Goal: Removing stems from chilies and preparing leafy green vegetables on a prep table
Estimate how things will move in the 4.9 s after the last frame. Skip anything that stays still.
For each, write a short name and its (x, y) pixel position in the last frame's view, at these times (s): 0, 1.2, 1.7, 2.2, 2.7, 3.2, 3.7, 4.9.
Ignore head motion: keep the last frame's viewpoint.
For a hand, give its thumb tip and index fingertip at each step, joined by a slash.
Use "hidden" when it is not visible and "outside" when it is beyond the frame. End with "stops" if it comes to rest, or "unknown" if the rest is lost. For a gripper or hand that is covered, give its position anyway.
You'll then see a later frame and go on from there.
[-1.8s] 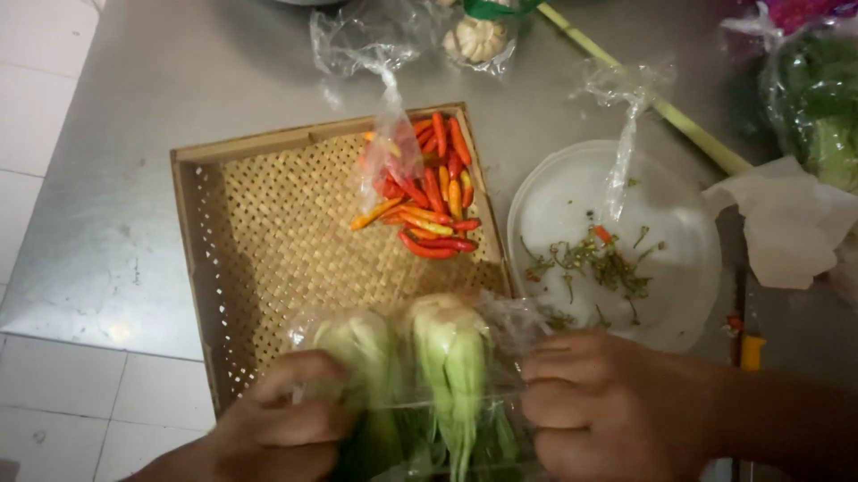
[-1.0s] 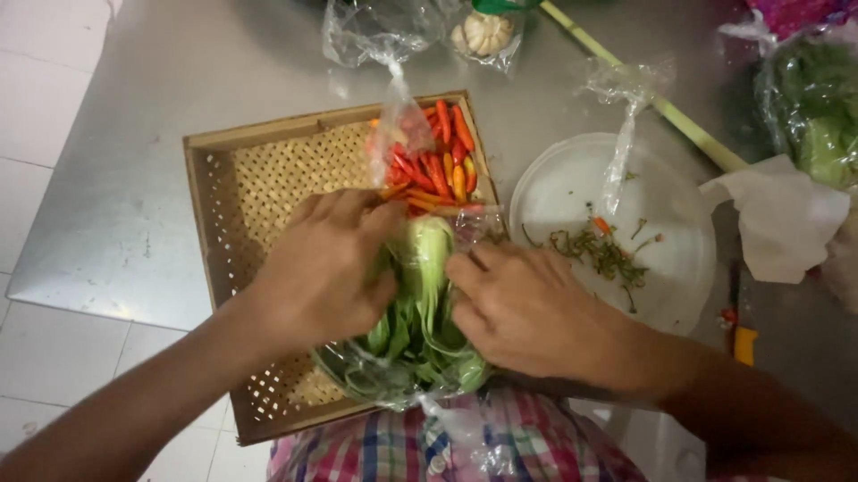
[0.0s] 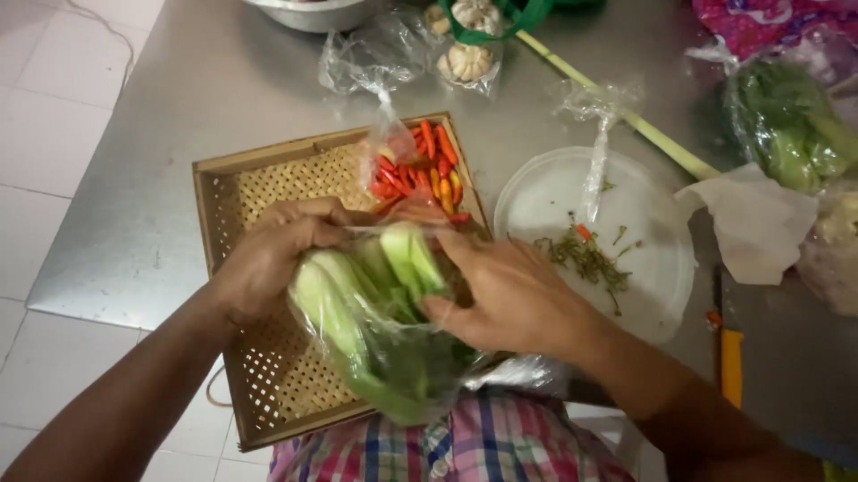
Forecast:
clear plastic bag of bok choy: (382, 321) (534, 88) (554, 65) (547, 73) stops
head of bok choy: (426, 295) outside (696, 227) (676, 298) (572, 456) (508, 330) (489, 342) (489, 349)
head of bok choy: (369, 305) (540, 64) (532, 50) (546, 47) stops
knife with yellow handle: (729, 335) (729, 335) (729, 335) (729, 335) (729, 325) (724, 347) (628, 366) (582, 367)
left hand: (344, 235)/(353, 255) outside (645, 108)/(636, 78) (675, 282)/(716, 241) (608, 458)/(622, 434) (565, 343)/(543, 297) (551, 352)/(531, 296) (542, 330)/(532, 312)
right hand: (432, 303)/(434, 243) (829, 304)/(827, 242) (792, 212)/(794, 167) (719, 298)/(743, 231) (720, 349)/(734, 335) (723, 354)/(702, 326) (621, 389)/(604, 376) (597, 407)/(594, 399)

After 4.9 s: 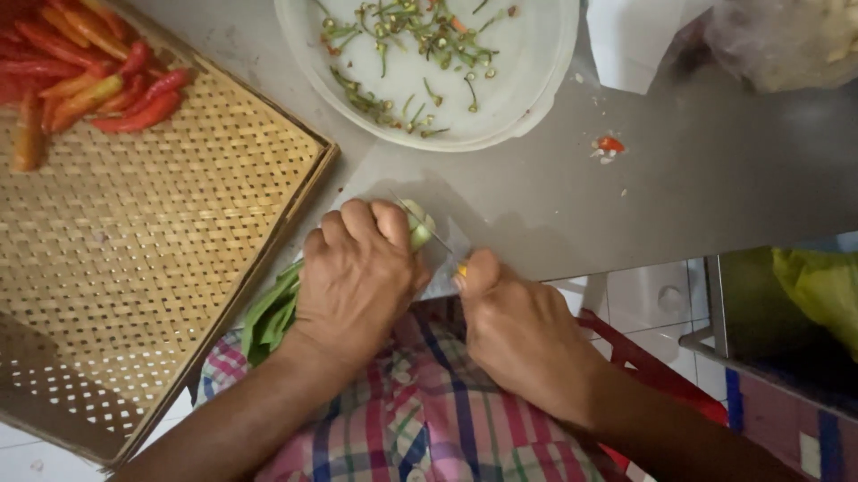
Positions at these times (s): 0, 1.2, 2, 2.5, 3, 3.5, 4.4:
head of bok choy: (328, 284) (371, 287) (153, 311) (77, 298) (36, 301) (97, 294) (27, 291)
knife with yellow handle: (456, 262) (590, 222) (612, 192) stops
left hand: (395, 237)/(372, 221) (406, 253)/(368, 224) (8, 236)/(94, 194) outside outside outside outside
right hand: (483, 299)/(477, 293) (568, 244)/(591, 232) (148, 238)/(95, 214) (8, 263)/outside (42, 232)/outside (28, 236)/outside outside

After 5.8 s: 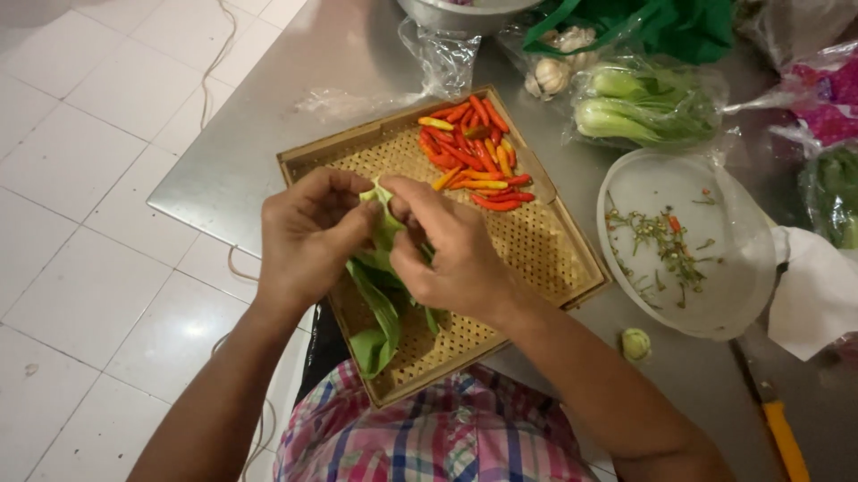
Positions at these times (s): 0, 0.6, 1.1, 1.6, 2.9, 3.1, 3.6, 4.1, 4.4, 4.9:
head of bok choy: (382, 268) (374, 272) (365, 257) (376, 258) (393, 263) (393, 263) (388, 263) (385, 267) (377, 256) (380, 245)
left hand: (385, 207)/(376, 186) (354, 238)/(345, 223) (339, 219)/(336, 182) (361, 240)/(370, 218) (372, 262)/(381, 223) (375, 268)/(375, 223) (365, 259)/(364, 219) (392, 289)/(387, 208) (421, 271)/(391, 200) (428, 295)/(398, 225)
right hand: (401, 232)/(378, 182) (388, 220)/(384, 199) (358, 246)/(376, 203) (358, 204)/(355, 168) (363, 197)/(366, 190) (377, 165)/(382, 178) (382, 232)/(393, 218) (389, 226)/(372, 209) (399, 214)/(384, 200) (402, 231)/(387, 206)

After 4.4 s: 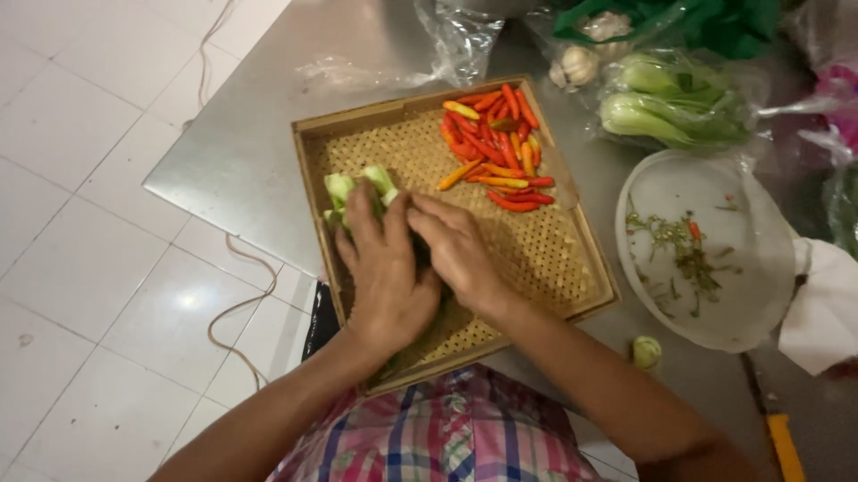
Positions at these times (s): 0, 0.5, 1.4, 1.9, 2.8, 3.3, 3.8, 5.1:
clear plastic bag of bok choy: (674, 100) (674, 100) (674, 100) (674, 100) (678, 101) (693, 92) (726, 72) (653, 139)
head of bok choy: (386, 254) (378, 242) (334, 193) stops
head of bok choy: (673, 80) (673, 80) (673, 80) (650, 76) (689, 62) (797, 25) hidden (617, 375)
left hand: (431, 269)/(403, 194) (437, 296)/(410, 222) (478, 235)/(477, 174) (599, 157)/(635, 95) (609, 138)/(626, 47) (631, 131)/(638, 64) (633, 115)/(659, 60) (612, 405)/(627, 348)
right hand: (411, 211)/(395, 194) (412, 226)/(397, 199) (655, 95)/(630, 83) (638, 98)/(620, 42) (667, 65)/(667, 30) (790, 18)/outside unknown

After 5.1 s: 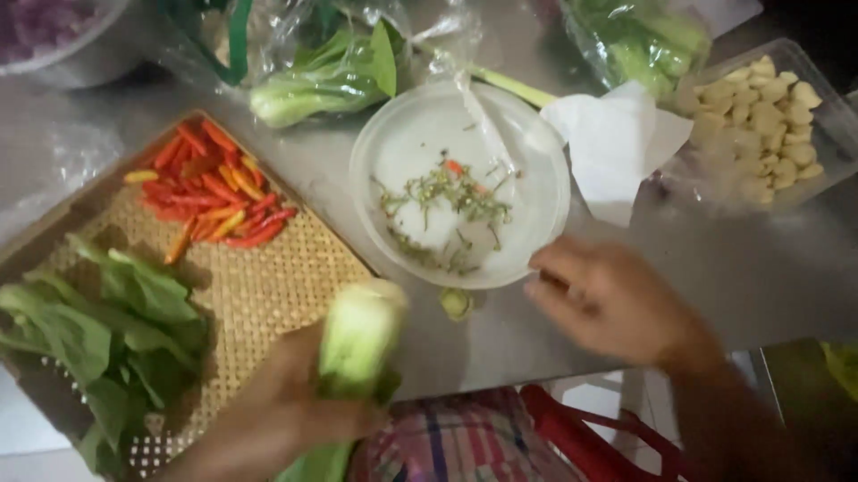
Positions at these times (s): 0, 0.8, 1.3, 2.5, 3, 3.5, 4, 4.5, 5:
head of bok choy: (342, 395) (354, 388) (363, 385) (349, 382) (342, 381) (344, 371) (395, 407) (460, 402) (418, 400)
knife with yellow handle: hidden (645, 331) (516, 379) (470, 363) (462, 347) (483, 348) (511, 315) (551, 330) (551, 330)
left hand: (375, 416)/(390, 336) (415, 349)/(399, 317) (449, 352)/(417, 303) (441, 342)/(415, 306) (444, 349)/(411, 305) (420, 334)/(399, 298) (422, 325)/(404, 299) (430, 322)/(423, 302) (415, 329)/(395, 296)
right hand: (531, 293)/(530, 293) (641, 370)/(638, 318) (518, 403)/(510, 367) (466, 387)/(483, 390) (462, 371)/(475, 377) (485, 388)/(496, 383) (490, 355)/(499, 311) (455, 337)/(452, 301) (432, 365)/(419, 302)

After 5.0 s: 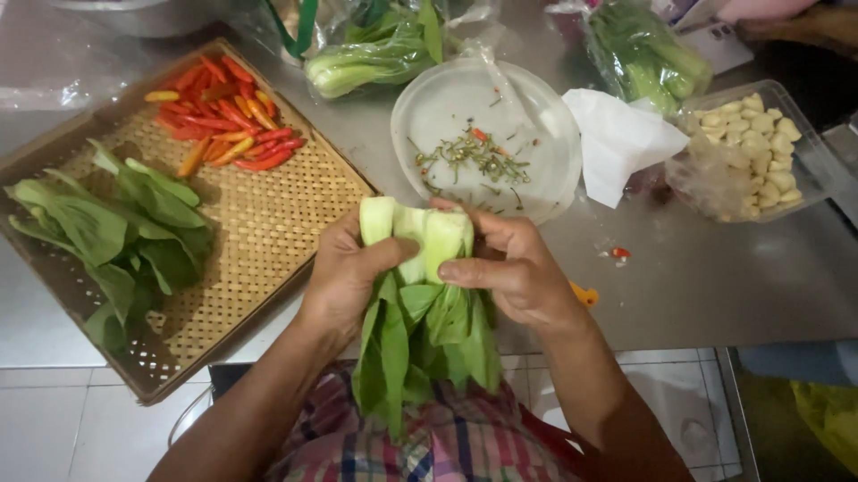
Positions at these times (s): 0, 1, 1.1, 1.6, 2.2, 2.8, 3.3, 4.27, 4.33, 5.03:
head of bok choy: (422, 308) (340, 301) (336, 297) (299, 294) (229, 303) (168, 325) outside (126, 258) (134, 261) (103, 268)
left hand: (427, 244)/(411, 217) (282, 230)/(284, 217) (276, 210)/(280, 213) (263, 217)/(242, 199) (183, 218)/(189, 205) (134, 264)/(146, 246) outside/(19, 245) (25, 213)/outside (26, 195)/outside (72, 180)/(62, 138)
right hand: (440, 274)/(434, 223) (377, 221)/(355, 219) (373, 209)/(352, 199) (275, 252)/(249, 168) (221, 249)/(174, 182) (221, 246)/(163, 203) (95, 193)/(21, 190) (128, 208)/(132, 159) (124, 199)/(128, 155) (61, 159)/(96, 141)

